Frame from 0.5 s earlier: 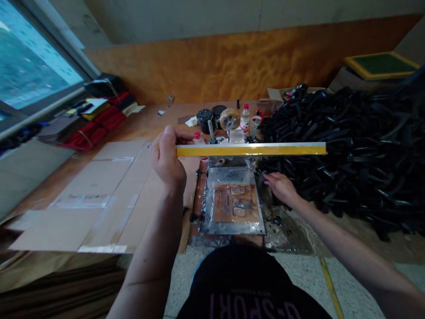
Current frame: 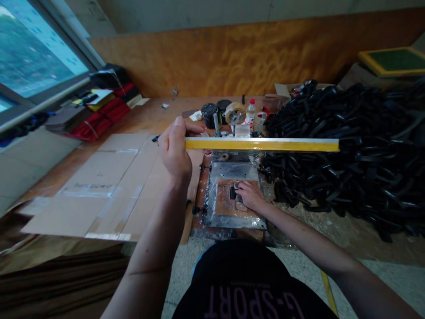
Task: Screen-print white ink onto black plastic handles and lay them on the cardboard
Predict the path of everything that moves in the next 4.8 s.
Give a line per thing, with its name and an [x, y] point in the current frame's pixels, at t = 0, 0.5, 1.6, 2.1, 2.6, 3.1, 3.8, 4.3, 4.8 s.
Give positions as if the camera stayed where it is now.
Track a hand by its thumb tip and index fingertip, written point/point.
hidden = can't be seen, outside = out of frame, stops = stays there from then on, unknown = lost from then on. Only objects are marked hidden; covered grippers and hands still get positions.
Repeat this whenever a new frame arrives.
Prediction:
screen-printing frame with yellow edge: [252, 144] [241, 182] [234, 195] [235, 195] [235, 196] [234, 192] [234, 176] [237, 150] [240, 144]
small ink-covered squeegee: [242, 131] [242, 131] [237, 176] [238, 181] [247, 171] [246, 168] [254, 149] [258, 127] [262, 122]
left hand: [176, 117]/[199, 134] [170, 197]/[203, 191] [205, 206]/[205, 196] [205, 206]/[204, 196] [205, 205]/[205, 196] [205, 203]/[204, 195] [184, 177]/[201, 176] [181, 146]/[196, 139] [180, 138]/[201, 137]
right hand: [237, 194]/[231, 189] [271, 174]/[266, 173] [240, 179]/[244, 176] [242, 183]/[241, 183] [247, 173]/[251, 172] [246, 171]/[249, 170] [251, 154]/[256, 153] [252, 139]/[255, 133] [256, 131]/[257, 131]

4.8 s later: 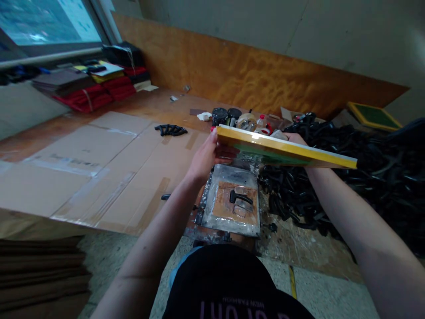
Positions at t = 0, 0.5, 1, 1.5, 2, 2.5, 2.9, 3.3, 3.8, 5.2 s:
screen-printing frame with yellow edge: [269, 148] [243, 197] [239, 195] [241, 196] [264, 173] [277, 147] [277, 147] [277, 147] [249, 192] [259, 172]
small ink-covered squeegee: [280, 136] [257, 173] [236, 198] [241, 209] [250, 136] stops
black plastic handle: [241, 198] [241, 198] [241, 198] [241, 198] [241, 198] [225, 206] [217, 203] [208, 199] [188, 192] [188, 192]
black plastic handle: hidden hidden hidden hidden hidden hidden [274, 201] [247, 198] hidden [249, 192]
left hand: [215, 130]/[229, 135] [212, 200]/[211, 191] [211, 208]/[209, 202] [212, 208]/[209, 203] [208, 161]/[216, 161] [230, 201]/[233, 208] unknown
right hand: [274, 142]/[274, 142] [253, 177]/[254, 175] [243, 201]/[238, 200] [246, 205]/[239, 204] [278, 152]/[275, 151] [235, 204]/[236, 205] [277, 205]/[269, 203] [248, 200]/[240, 195] [271, 182]/[267, 181] [271, 166]/[269, 169]

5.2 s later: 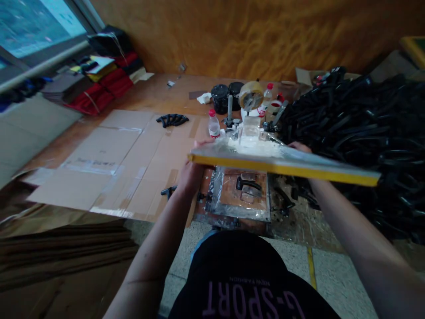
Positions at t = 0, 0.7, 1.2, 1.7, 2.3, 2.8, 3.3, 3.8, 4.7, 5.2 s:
screen-printing frame with yellow edge: [262, 158] [276, 131] [276, 131] [253, 180] [245, 182] [245, 183] [261, 162] [273, 132] stops
small ink-covered squeegee: [251, 128] [251, 128] [251, 128] [251, 128] [247, 188] [249, 186] [252, 116] stops
black plastic handle: [248, 184] [165, 196] [161, 201] stops
black plastic handle: hidden [276, 186] [254, 185] hidden hidden hidden [248, 184] [238, 182] [238, 183] [231, 180]
left hand: [200, 142]/[214, 143] [175, 192]/[179, 198] [178, 165]/[179, 169] [201, 165]/[214, 170] [217, 193]/[214, 185] [216, 192]/[214, 185] [195, 144]/[212, 145] [240, 192]/[244, 194] [244, 193]/[241, 199] [235, 189]/[234, 196]
right hand: [280, 148]/[277, 151] [277, 192]/[274, 186] [261, 181]/[253, 179] unknown

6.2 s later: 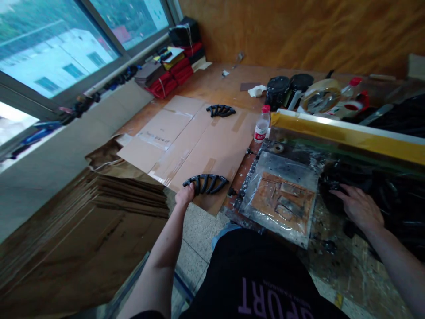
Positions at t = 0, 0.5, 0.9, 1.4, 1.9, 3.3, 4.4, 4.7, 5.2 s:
screen-printing frame with yellow edge: [339, 144] [339, 144] [339, 144] [339, 144] [339, 144] [339, 144] [339, 144] [339, 144] [323, 178]
black plastic handle: [205, 183] [205, 183] [205, 183] [205, 183] [203, 179] [203, 141] [215, 121] stops
black plastic handle: [198, 184] [198, 184] [198, 184] [198, 184] [196, 177] [197, 140] [210, 121] stops
black plastic handle: [186, 188] [190, 185] [190, 184] [190, 179] [185, 176] [189, 140] [205, 122] stops
black plastic handle: [331, 188] [320, 185] [288, 186] [284, 183] [291, 185] stops
black plastic handle: [221, 184] [221, 184] [221, 184] [221, 184] [218, 183] [215, 147] [224, 124] stops
black plastic handle: [213, 183] [213, 183] [213, 183] [213, 183] [212, 181] [210, 144] [220, 122] stops
right hand: [344, 202]/[331, 193] [319, 190]/[322, 183] [290, 187]/[287, 182] [285, 183]/[282, 181] [216, 186]/[219, 187] [214, 196]/[212, 182] unknown

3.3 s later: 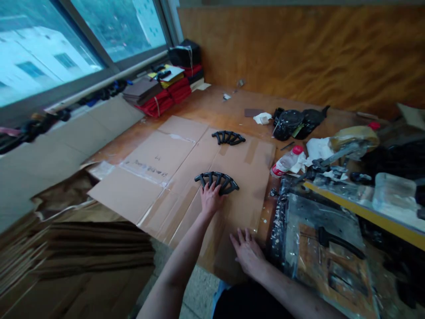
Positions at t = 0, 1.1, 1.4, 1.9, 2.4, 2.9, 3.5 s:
screen-printing frame with yellow edge: [379, 211] [379, 211] [379, 211] outside [366, 290] [369, 286] [370, 282]
small ink-covered squeegee: [394, 195] [394, 195] [394, 195] [394, 195] [394, 195] [393, 253] outside
black plastic handle: [218, 180] [230, 155] stops
black plastic handle: [211, 179] [225, 155] stops
black plastic handle: [202, 181] [218, 156] stops
black plastic handle: [232, 186] [241, 159] stops
black plastic handle: [225, 183] [236, 156] stops
left hand: [225, 196]/[222, 186] [237, 188]/[231, 180] [319, 194]/[315, 180] unknown

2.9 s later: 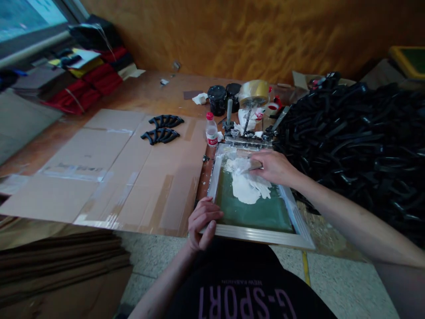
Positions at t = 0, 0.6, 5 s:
screen-printing frame with yellow edge: [254, 195] [253, 193] [304, 151]
small ink-covered squeegee: [248, 165] [266, 191] [263, 128]
left hand: [214, 223]/[224, 217] [215, 219]/[225, 216] [214, 107]/[238, 123]
right hand: [249, 172]/[250, 168] [271, 194]/[264, 196] [316, 152]/[312, 152]

